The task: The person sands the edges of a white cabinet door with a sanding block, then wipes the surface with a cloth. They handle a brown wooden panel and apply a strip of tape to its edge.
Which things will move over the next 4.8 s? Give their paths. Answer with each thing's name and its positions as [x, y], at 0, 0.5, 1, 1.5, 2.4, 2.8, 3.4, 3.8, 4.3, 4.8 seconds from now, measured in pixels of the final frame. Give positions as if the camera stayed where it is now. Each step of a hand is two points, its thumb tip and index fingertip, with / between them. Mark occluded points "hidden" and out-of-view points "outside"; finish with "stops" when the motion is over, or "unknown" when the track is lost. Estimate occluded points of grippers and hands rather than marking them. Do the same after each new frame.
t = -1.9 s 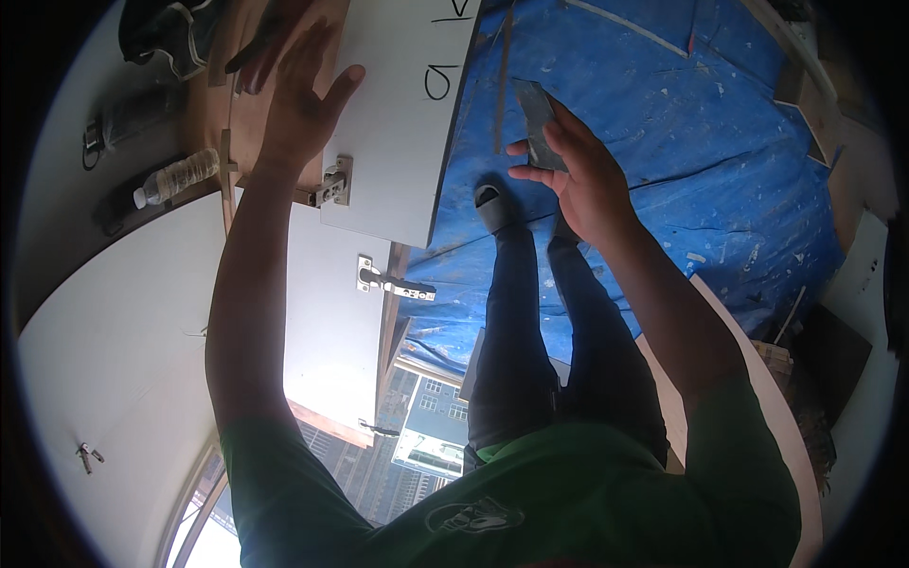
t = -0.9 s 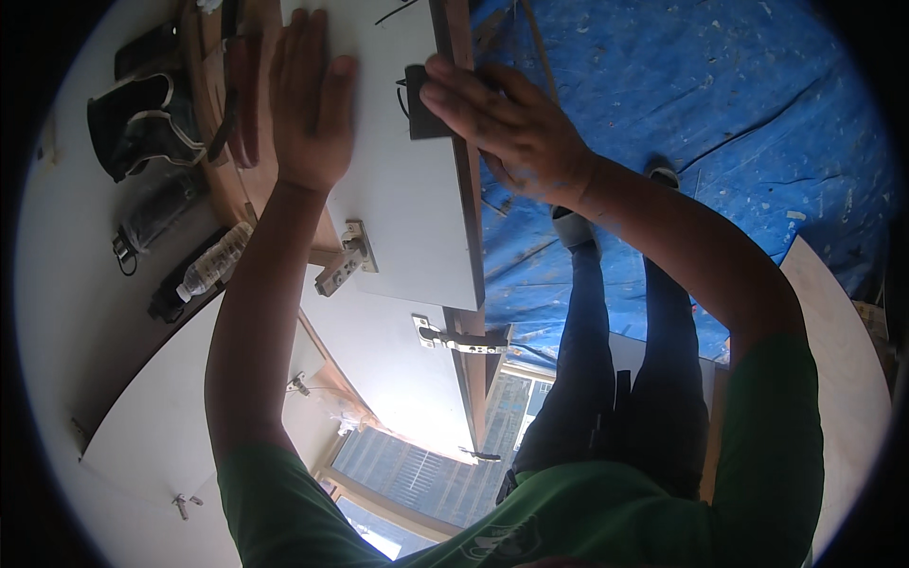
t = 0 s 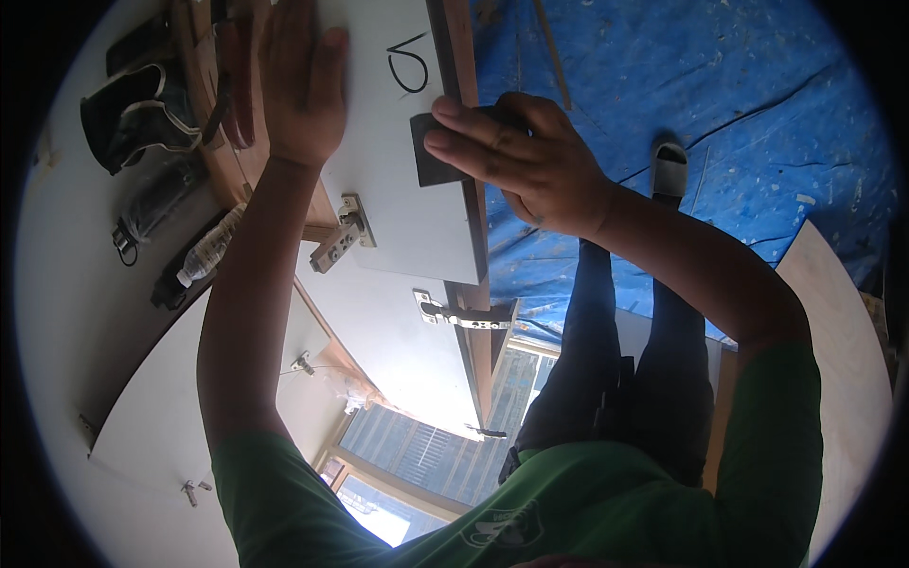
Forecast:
dark sanding block (folded sandpaper): [438, 149] [458, 240] [468, 267] [420, 54] outside outside [651, 175] outside outside hidden
left hand: [336, 33]/outside [335, 32]/outside [334, 32]/[333, 2] [336, 30]/outside [347, 31]/outside [349, 36]/outside [453, 72]/[457, 5] outside unknown
right hand: [484, 154]/[429, 149] [489, 242]/[445, 250] [494, 256]/[454, 263] [478, 60]/[409, 49] outside outside [658, 190]/[648, 142] [575, 27]/outside unknown

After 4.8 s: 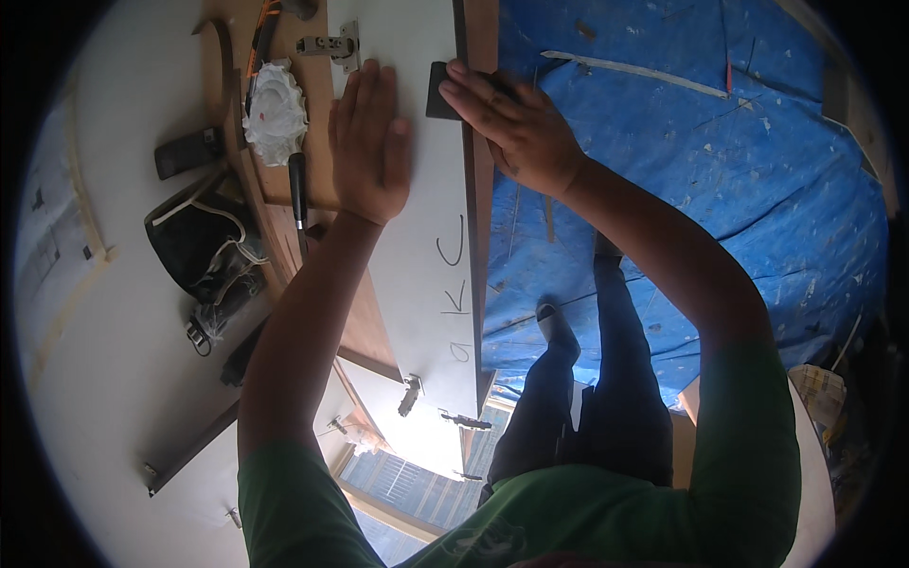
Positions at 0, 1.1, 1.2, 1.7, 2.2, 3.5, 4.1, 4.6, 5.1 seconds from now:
dark sanding block (folded sandpaper): [445, 91] [469, 278] [462, 217] [447, 82] outside [549, 119] [531, 114] [529, 81] [495, 62]
right hand: [484, 143]/[439, 114] [497, 292]/[457, 287] [495, 223]/[455, 221] [494, 109]/[440, 71] [488, 18]/outside [580, 118]/[534, 107] [536, 141]/[531, 93] [488, 105]/[509, 66] [478, 53]/[475, 70]

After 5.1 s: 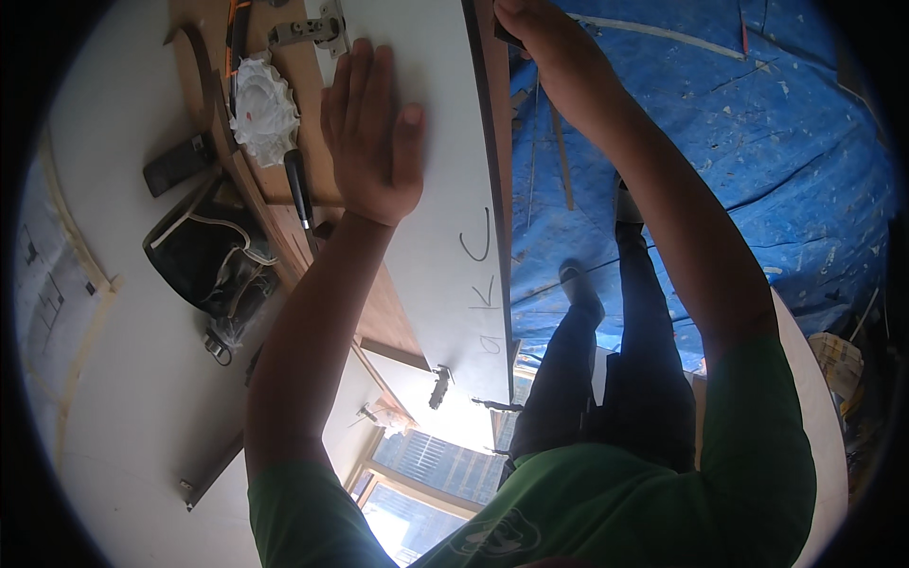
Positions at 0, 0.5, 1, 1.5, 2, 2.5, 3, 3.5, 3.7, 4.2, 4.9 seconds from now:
dark sanding block (folded sandpaper): [507, 28] [498, 127] [502, 141] [485, 82] [477, 121] [478, 186] [493, 303] [633, 248] [628, 250] [523, 265] [500, 289]
left hand: [411, 111]/[384, 51] [414, 109]/[385, 51] [416, 107]/[385, 50] [413, 107]/[385, 48] [412, 107]/[379, 48] [409, 106]/[379, 48] [422, 108]/[384, 47] [478, 256]/[500, 214] [472, 344]/[501, 323] [458, 148]/[464, 63] [439, 140]/[432, 44]
right hand: [487, 20]/[484, 39] [468, 118]/[485, 108] [472, 136]/[501, 144] [458, 97]/[495, 110] [459, 139]/[488, 135] [472, 229]/[503, 203] [493, 327]/[513, 298] [624, 268]/[623, 234] [625, 254]/[617, 234] [516, 308]/[516, 264] [515, 301]/[476, 305]

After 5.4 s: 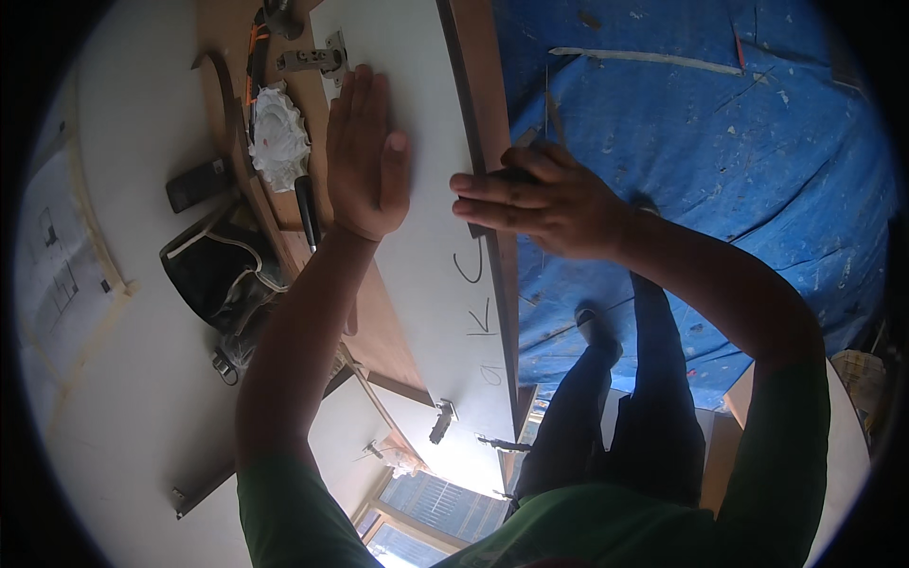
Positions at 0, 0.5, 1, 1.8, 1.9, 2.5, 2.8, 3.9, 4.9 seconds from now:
dark sanding block (folded sandpaper): [490, 202] [458, 44] [455, 5] [756, 289] [767, 256] [317, 184] [293, 186] stops
left hand: [397, 133]/[379, 76] [415, 136]/[389, 77] [427, 134]/[393, 75] [520, 93]/[475, 35] [528, 124]/[482, 64] [562, 432]/[559, 413] [547, 430]/[580, 435] [536, 417]/[553, 397] [615, 340]/[615, 325]
right hand: [508, 206]/[455, 202] [495, 42]/[414, 15] [504, 24]/outside [758, 310]/[750, 273] [766, 285]/[758, 243] [343, 174]/[297, 165] [351, 167]/[313, 133] [291, 78]/[300, 63] outside

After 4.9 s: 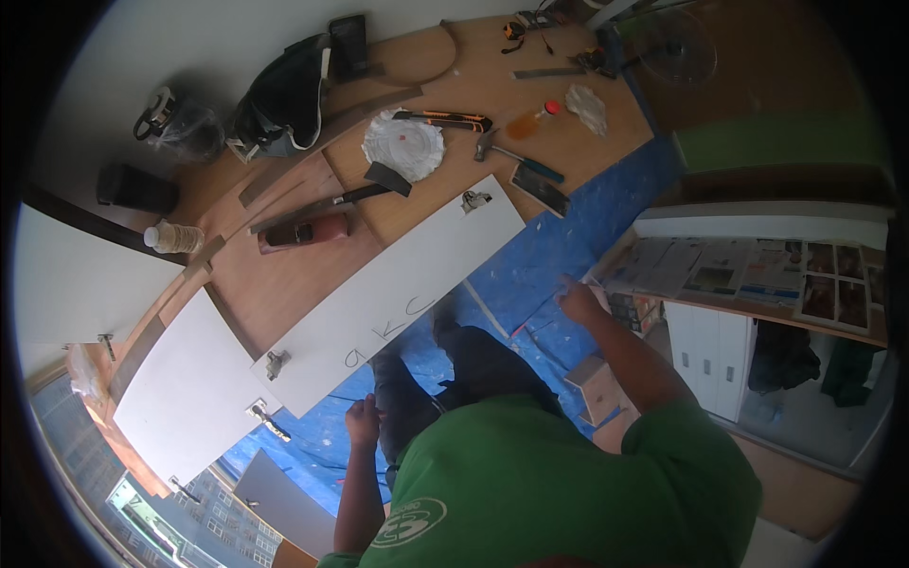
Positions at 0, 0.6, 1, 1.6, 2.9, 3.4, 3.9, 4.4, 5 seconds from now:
stained beige cloth: [587, 108] [587, 108] [603, 111] [508, 163] [484, 331] [504, 351] [500, 356] [492, 361] [478, 357]
clear plastic bottle with white cap: [175, 239] [175, 239] [175, 239] [175, 239] [401, 371] [457, 375] [460, 386] [460, 389] [430, 387]
left hand: [378, 399]/[371, 394] [467, 390]/[454, 389] [487, 342]/[475, 345] [184, 237]/[163, 267] [404, 388]/[382, 349] [446, 399]/[429, 367] [447, 409]/[429, 380] [446, 411]/[428, 384] [428, 392]/[415, 355]
right hand: [555, 296]/[560, 284] [579, 127]/[583, 115] [612, 114]/[609, 109] [571, 143]/[528, 131] [527, 273]/[457, 272] [538, 301]/[471, 305] [532, 308]/[469, 312] [525, 312]/[462, 321] [502, 311]/[449, 313]

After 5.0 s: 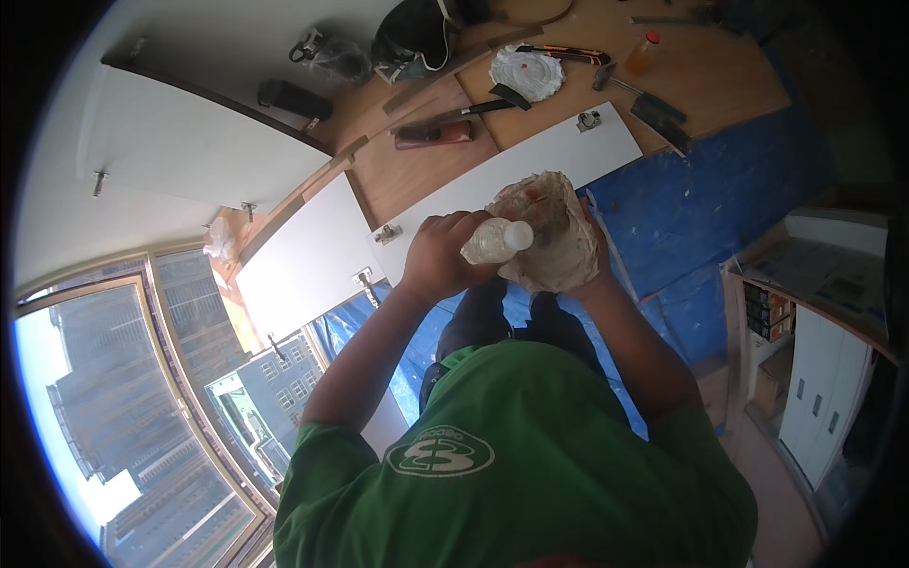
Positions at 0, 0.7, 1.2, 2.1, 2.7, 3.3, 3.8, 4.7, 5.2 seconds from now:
stained beige cloth: [548, 231] [535, 282] [499, 265] [494, 232] [473, 245] [498, 227] [533, 214] [461, 245] [477, 244]
clear plastic bottle with white cap: [491, 241] [376, 147] stops
left hand: [497, 259]/[487, 212] [395, 152]/[376, 138] [380, 174]/[365, 164] [435, 256]/[440, 225] stops
right hand: [584, 198]/[533, 191] [570, 277]/[552, 259] [507, 259]/[522, 251] [471, 240]/[495, 227] [458, 249]/[480, 235] [482, 231]/[513, 222] [517, 217]/[548, 210] [450, 257]/[465, 234] [460, 254]/[481, 236]

